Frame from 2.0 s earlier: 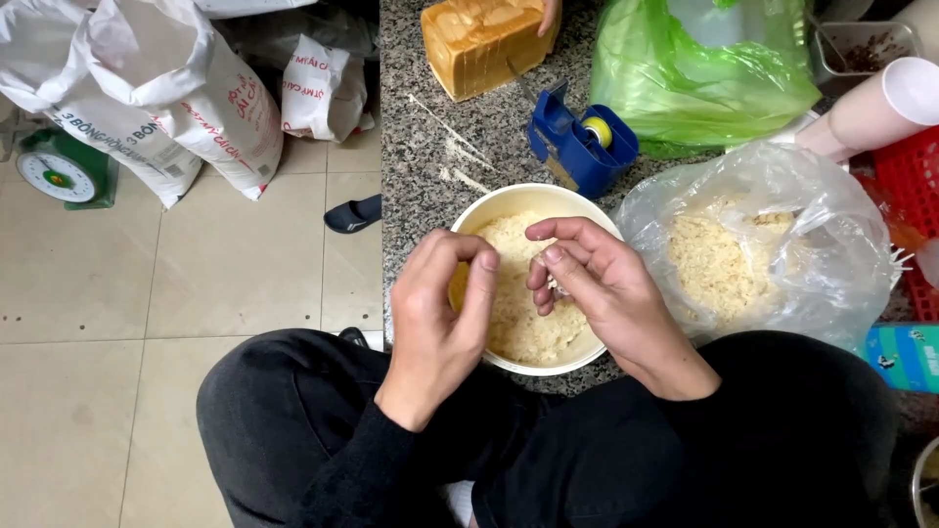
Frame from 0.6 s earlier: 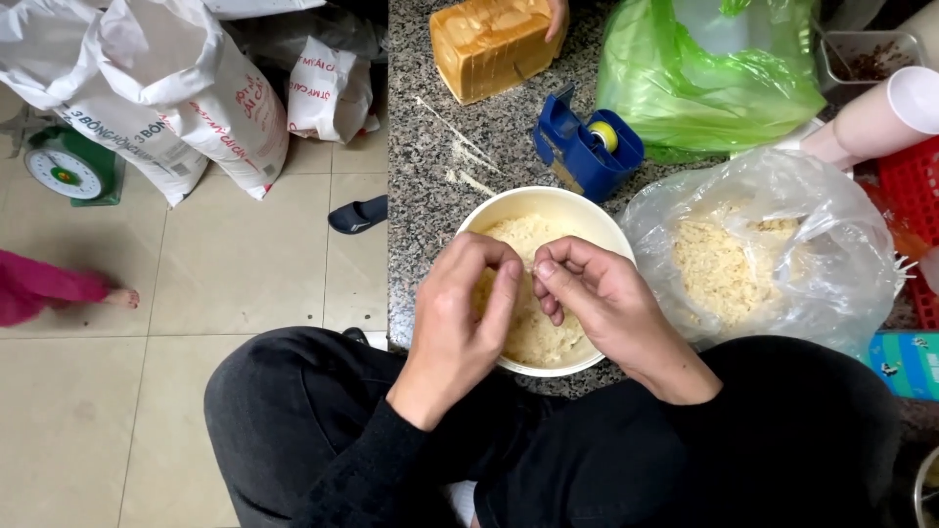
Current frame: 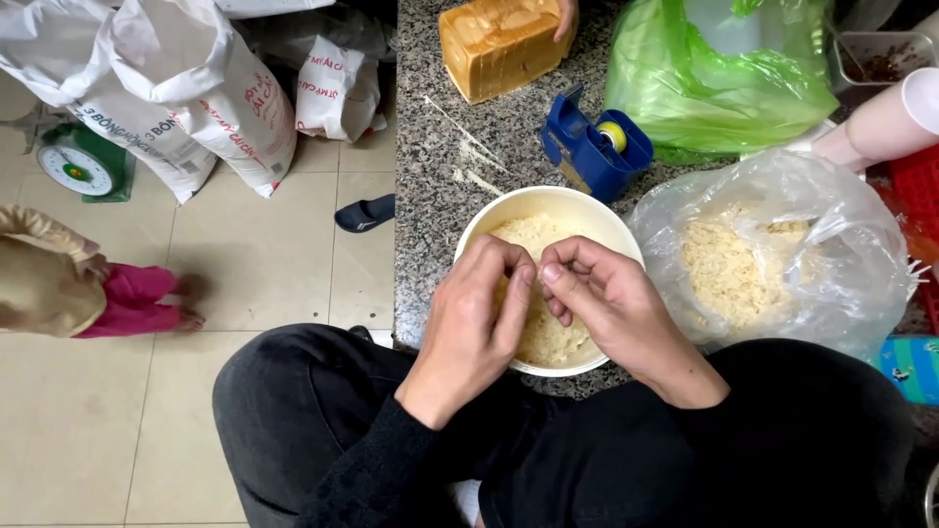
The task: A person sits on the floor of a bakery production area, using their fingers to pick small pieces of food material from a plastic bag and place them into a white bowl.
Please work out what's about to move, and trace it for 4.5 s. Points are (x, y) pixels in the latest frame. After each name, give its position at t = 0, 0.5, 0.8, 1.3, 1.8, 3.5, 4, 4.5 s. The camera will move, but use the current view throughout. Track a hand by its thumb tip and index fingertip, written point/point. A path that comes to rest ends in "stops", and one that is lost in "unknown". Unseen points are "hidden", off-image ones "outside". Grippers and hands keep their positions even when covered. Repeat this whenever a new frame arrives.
clump of pale shredded food: (538, 270) (542, 267) (544, 267) (579, 284) (568, 284) hidden hidden (592, 229)
left hand: (529, 272)/(528, 280) (528, 270)/(530, 278) (533, 273)/(533, 280) (528, 264)/(521, 261) (560, 292)/(552, 268) (564, 245)/(559, 226) (544, 261)/(528, 245) (518, 261)/(521, 249)
right hand: (548, 271)/(535, 276) (550, 262)/(540, 271) (553, 263)/(541, 272) (581, 233)/(546, 267) (603, 226)/(541, 231) unknown

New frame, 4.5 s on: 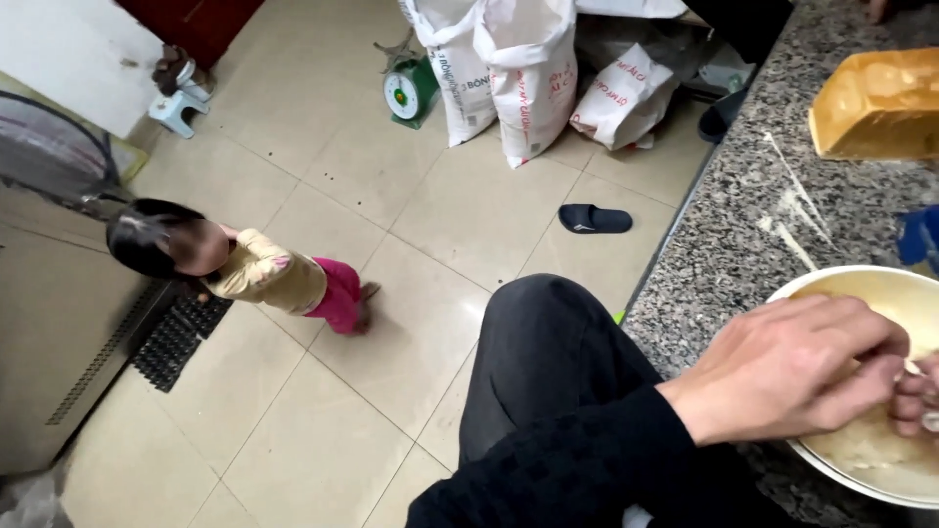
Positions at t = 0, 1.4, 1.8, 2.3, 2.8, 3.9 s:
clump of pale shredded food: (913, 368) (894, 380) (906, 377) (893, 378) (895, 374) (896, 384)
left hand: (889, 364)/(881, 352) (893, 371)/(883, 374) (885, 352)/(872, 366) (892, 357)/(885, 360) (896, 365)/(888, 367) (904, 373)/(890, 378)
right hand: (894, 368)/(910, 383) (898, 384)/(880, 383) (917, 378)/(895, 375) (900, 385)/(880, 382) stops

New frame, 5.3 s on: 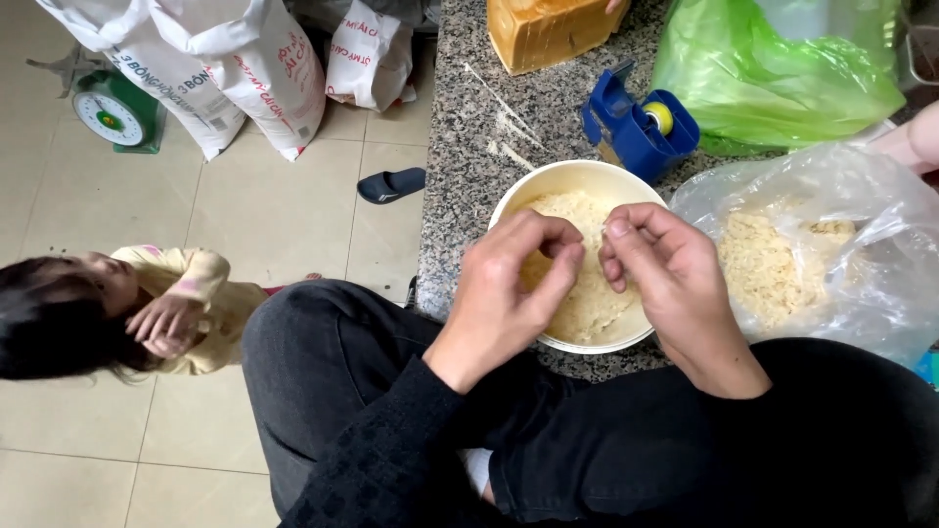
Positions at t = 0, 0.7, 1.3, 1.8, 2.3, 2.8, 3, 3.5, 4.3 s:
clump of pale shredded food: (603, 233) (627, 258) (644, 257) (630, 272) (601, 279) (602, 261) (603, 276) (587, 248) (583, 239)
left hand: (574, 250)/(576, 246) (574, 263)/(571, 252) (557, 258)/(552, 256) (576, 257)/(572, 250) (584, 267)/(578, 250) (586, 261)/(581, 237) (587, 266)/(576, 245) (567, 246)/(561, 238) (566, 247)/(565, 241)
right hand: (612, 225)/(598, 233) (596, 259)/(592, 244) (606, 251)/(600, 247) (622, 240)/(594, 241) (601, 265)/(587, 233) (612, 253)/(600, 220) (603, 255)/(586, 227) (601, 254)/(590, 237) (595, 255)/(583, 238)

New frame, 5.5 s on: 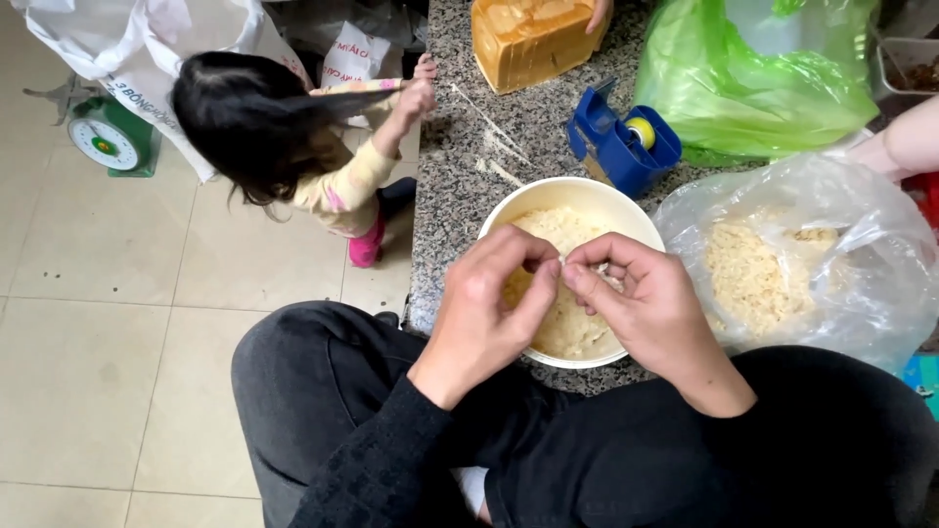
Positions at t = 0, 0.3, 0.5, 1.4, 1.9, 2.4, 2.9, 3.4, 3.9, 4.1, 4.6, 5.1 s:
clump of pale shredded food: (587, 270) (590, 271) (573, 258) (607, 273) (605, 259) (574, 270) (571, 266) (610, 243) (670, 257) (579, 286) (581, 259) (592, 275)
left hand: (554, 266)/(554, 268) (552, 269)/(545, 276) (527, 250)/(529, 261) (559, 261)/(553, 270) (521, 239)/(525, 249) (580, 284)/(577, 267) (553, 264)/(554, 266) (560, 279)/(562, 273) (583, 316)/(585, 310) (562, 291)/(573, 283) (540, 248)/(552, 256) (542, 249)/(545, 249)
right hand: (570, 276)/(563, 271) (568, 279)/(562, 275) (581, 265)/(571, 262) (572, 268)/(565, 255) (592, 255)/(579, 258) (587, 258)/(581, 229) (587, 258)/(569, 234) (613, 242)/(593, 224) (663, 219)/(642, 207) (622, 240)/(595, 233) (590, 253)/(569, 261) (586, 247)/(575, 260)

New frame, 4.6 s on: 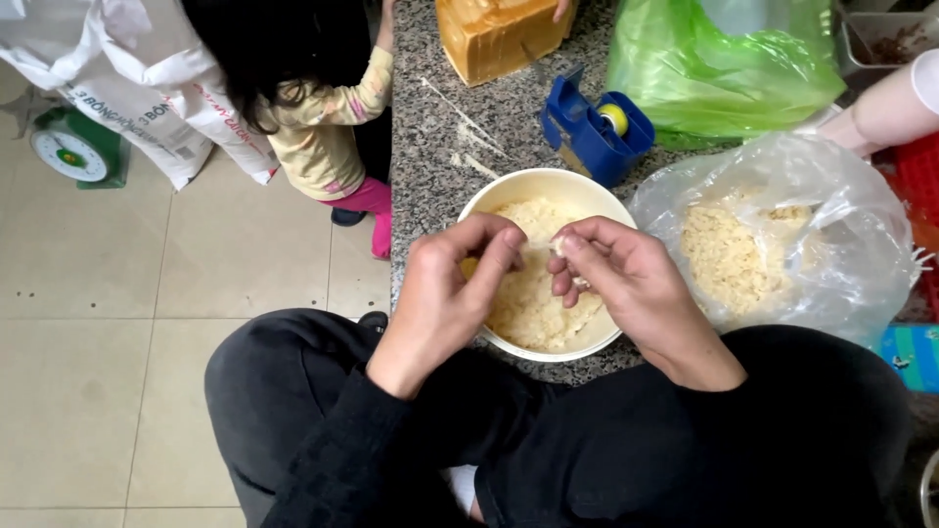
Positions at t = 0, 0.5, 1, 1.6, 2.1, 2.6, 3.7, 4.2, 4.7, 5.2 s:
clump of pale shredded food: (558, 249) (570, 264) (558, 252) (545, 249) (550, 248) (550, 248) (540, 255) stops
left hand: (515, 240)/(527, 247) (516, 241)/(520, 241) (526, 247)/(530, 246) (534, 259)/(534, 256) (536, 260)/(539, 256) (539, 258)/(541, 250) (524, 248)/(525, 251) (512, 240)/(516, 243) (523, 245)/(526, 250) (534, 255)/(532, 257)
right hand: (566, 242)/(547, 251) (562, 236)/(553, 251) (564, 242)/(554, 249) (559, 254)/(550, 251) (560, 250)/(548, 257) (560, 247)/(546, 259) (549, 257)/(538, 262) (549, 263)/(540, 263) stops

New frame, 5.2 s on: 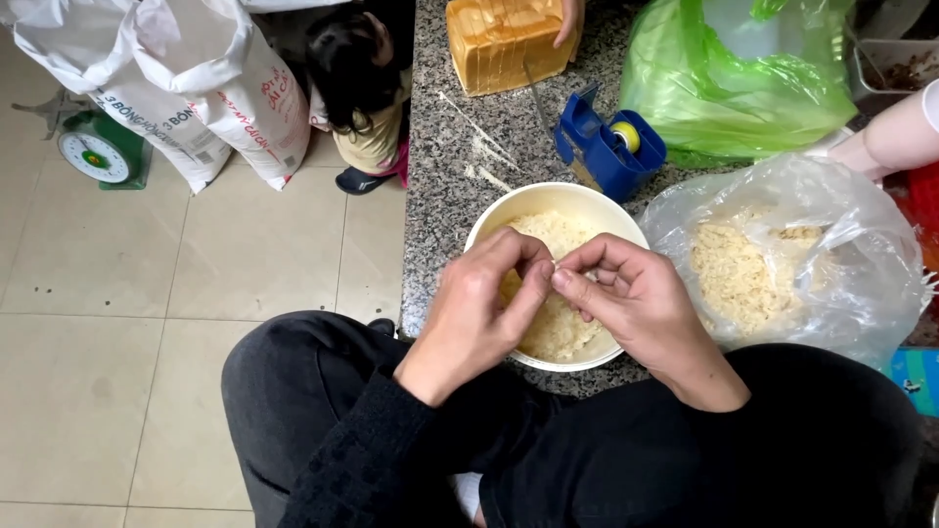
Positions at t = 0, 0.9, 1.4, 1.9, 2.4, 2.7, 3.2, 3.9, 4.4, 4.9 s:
clump of pale shredded food: (555, 265) (560, 268) (556, 269) (556, 268) (583, 278) (571, 275) (563, 264) (564, 261) (563, 272) (556, 271)
left hand: (548, 271)/(546, 272) (541, 267)/(540, 269) (548, 272)/(547, 274) (546, 268)/(547, 269) (537, 260)/(529, 271) (567, 295)/(557, 263) (540, 267)/(543, 256) (552, 278)/(545, 272) (538, 268)/(535, 265) (525, 254)/(526, 257)
right hand: (561, 281)/(560, 276) (569, 278)/(563, 277) (564, 273)/(555, 275) (564, 273)/(555, 275) (597, 234)/(557, 252) (606, 234)/(552, 225) (575, 273)/(557, 251) (571, 277)/(554, 244) (569, 274)/(556, 229) (572, 267)/(547, 249)

